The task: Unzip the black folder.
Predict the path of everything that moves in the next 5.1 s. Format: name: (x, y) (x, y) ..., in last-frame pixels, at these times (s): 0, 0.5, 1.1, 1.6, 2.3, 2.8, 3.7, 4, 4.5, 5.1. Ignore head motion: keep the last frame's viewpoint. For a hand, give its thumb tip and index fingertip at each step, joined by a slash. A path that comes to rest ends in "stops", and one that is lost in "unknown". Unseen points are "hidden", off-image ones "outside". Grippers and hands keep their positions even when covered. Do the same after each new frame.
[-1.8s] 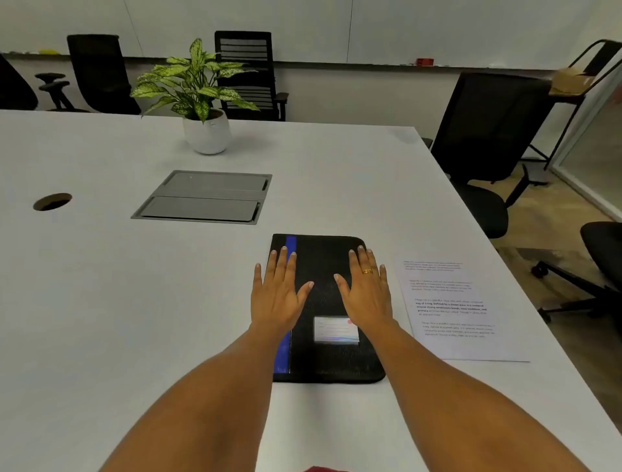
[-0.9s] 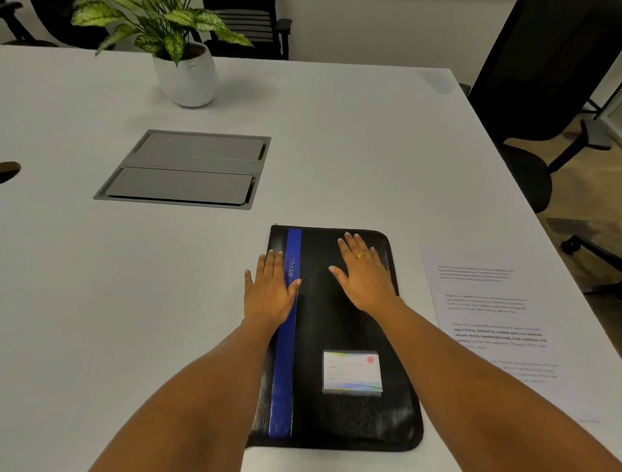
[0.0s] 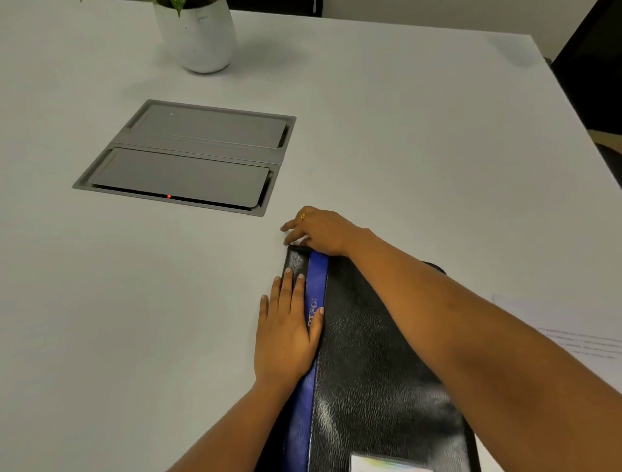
right hand: (301, 237)/(282, 237) (298, 241)/(294, 243) (306, 234)/(303, 235) (317, 240)/(312, 239) (315, 238)/(312, 239) (326, 239)/(321, 240) (327, 245)/(323, 246) (336, 245)/(327, 247) (344, 247)/(337, 248) (387, 255)/(381, 257)

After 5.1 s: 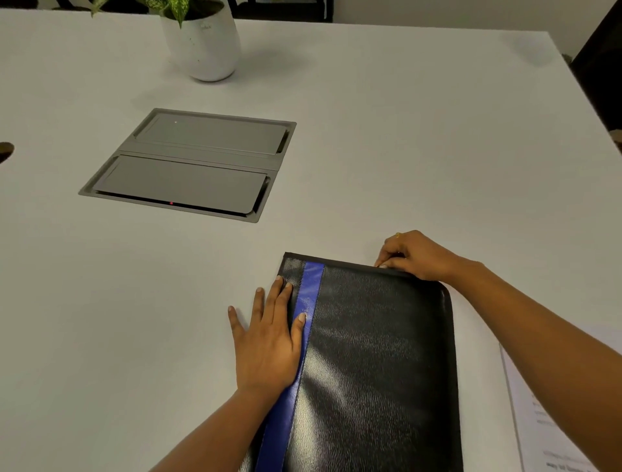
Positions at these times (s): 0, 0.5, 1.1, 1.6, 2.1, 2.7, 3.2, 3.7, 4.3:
left hand: (302, 313)/(287, 279) (303, 313)/(287, 280) (302, 316)/(286, 280) (334, 305)/(320, 282) (413, 271)/(404, 271) (407, 263)/(402, 267) (407, 263)/(402, 267) (421, 269)/(401, 270) (419, 268)/(400, 267)
right hand: (380, 264)/(374, 265) (406, 269)/(401, 271) (447, 280)/(439, 280) (442, 278)/(430, 274) (439, 276)/(429, 275) (452, 294)/(445, 290) (458, 300)/(447, 300) (453, 306)/(465, 324) (459, 333)/(463, 346)

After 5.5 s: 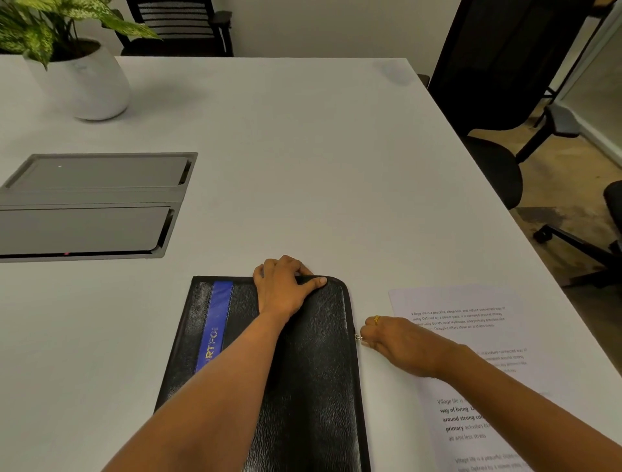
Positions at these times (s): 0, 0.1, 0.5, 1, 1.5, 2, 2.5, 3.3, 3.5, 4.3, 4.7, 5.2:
black zip folder with blue stripe: (268, 389) (269, 390) (260, 402) (255, 440) (253, 437) (256, 436) (252, 438) (253, 441) (253, 442) (252, 444) (253, 445) (253, 439)
left hand: (325, 273)/(309, 274) (323, 273)/(307, 267) (319, 341)/(303, 307) (325, 415)/(310, 345) (323, 399)/(309, 345) (319, 388)/(308, 345) (323, 393)/(308, 345) (323, 396)/(308, 345) (321, 398)/(307, 344) (320, 387)/(307, 344) (322, 400)/(308, 343) (370, 395)/(326, 332)
right hand: (361, 336)/(369, 346) (359, 333)/(369, 347) (361, 327)/(366, 337) (364, 334)/(359, 326) (366, 341)/(361, 338) (366, 358)/(361, 352) (361, 352)/(362, 352) (361, 362)/(365, 370) (361, 364)/(367, 374) (365, 370)/(373, 394) (363, 362)/(357, 357) (366, 353)/(359, 348)

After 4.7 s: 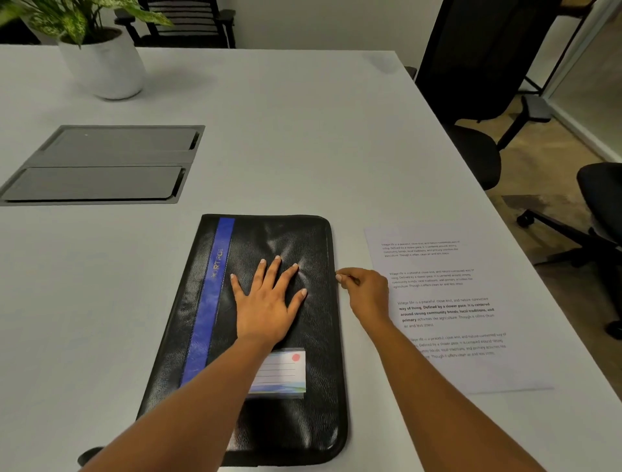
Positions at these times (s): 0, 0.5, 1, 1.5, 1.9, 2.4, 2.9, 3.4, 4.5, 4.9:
black zip folder with blue stripe: (251, 329) (251, 328) (253, 328) (253, 323) (257, 323) (257, 321) (257, 318) (257, 317) (259, 316) (257, 312)
left hand: (304, 289)/(296, 260) (343, 295)/(311, 252) (342, 292)/(311, 258) (328, 269)/(322, 276) (343, 278)/(331, 295) (335, 265)/(328, 276) (333, 267)/(327, 276) (337, 251)/(324, 259) (332, 252)/(325, 260) (323, 249)/(319, 255)
right hand: (340, 274)/(336, 273) (342, 268)/(337, 268) (342, 266)/(336, 265) (340, 259)/(337, 260) (352, 238)/(352, 240) (345, 247)/(344, 251) (347, 253)/(345, 257) (347, 250)/(344, 253) (345, 253)/(343, 257) (342, 270)/(339, 272)

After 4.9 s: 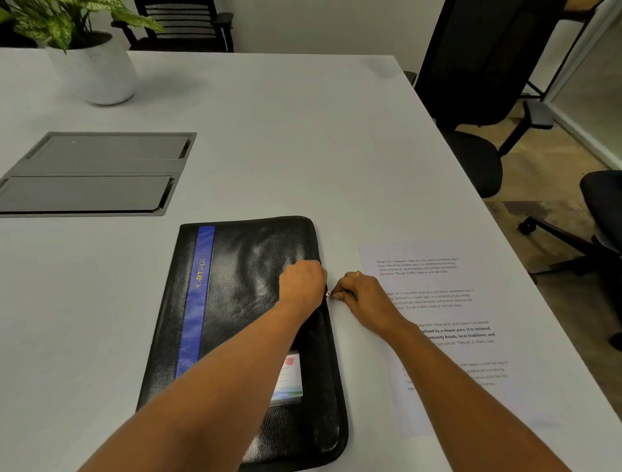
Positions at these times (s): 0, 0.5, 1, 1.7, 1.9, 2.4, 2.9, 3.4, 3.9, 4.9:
left hand: (314, 267)/(311, 273) (281, 284)/(272, 273) (269, 291)/(255, 268) (266, 288)/(254, 269) (267, 288)/(255, 269) (267, 289)/(255, 270) (267, 288)/(255, 271) (266, 288)/(254, 270) (267, 287)/(253, 271) (276, 311)/(261, 288)
right hand: (333, 290)/(331, 292) (329, 293)/(331, 299) (329, 298)/(345, 312) (332, 311)/(341, 328) (331, 315)/(342, 328) (330, 317)/(338, 329) (330, 317)/(350, 323) (330, 319)/(350, 324) (344, 374)/(360, 381) (339, 371)/(346, 375)

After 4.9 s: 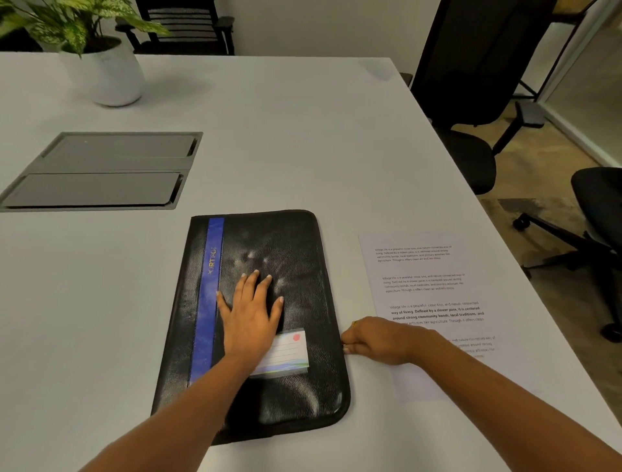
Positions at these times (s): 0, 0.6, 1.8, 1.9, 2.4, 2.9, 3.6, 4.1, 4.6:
left hand: (283, 293)/(268, 273) (307, 392)/(274, 320) (306, 366)/(276, 321) (306, 366)/(276, 321) (305, 366)/(274, 321) (305, 363)/(273, 320) (347, 414)/(289, 330) (349, 435)/(292, 332) (346, 421)/(292, 334)
right hand: (341, 346)/(348, 351) (342, 346)/(344, 351) (347, 350)/(345, 350) (348, 350)/(346, 345) (352, 356)/(349, 355) (351, 359)/(349, 360) (346, 358)/(350, 363) (347, 361)/(366, 382) (349, 376)/(361, 389)

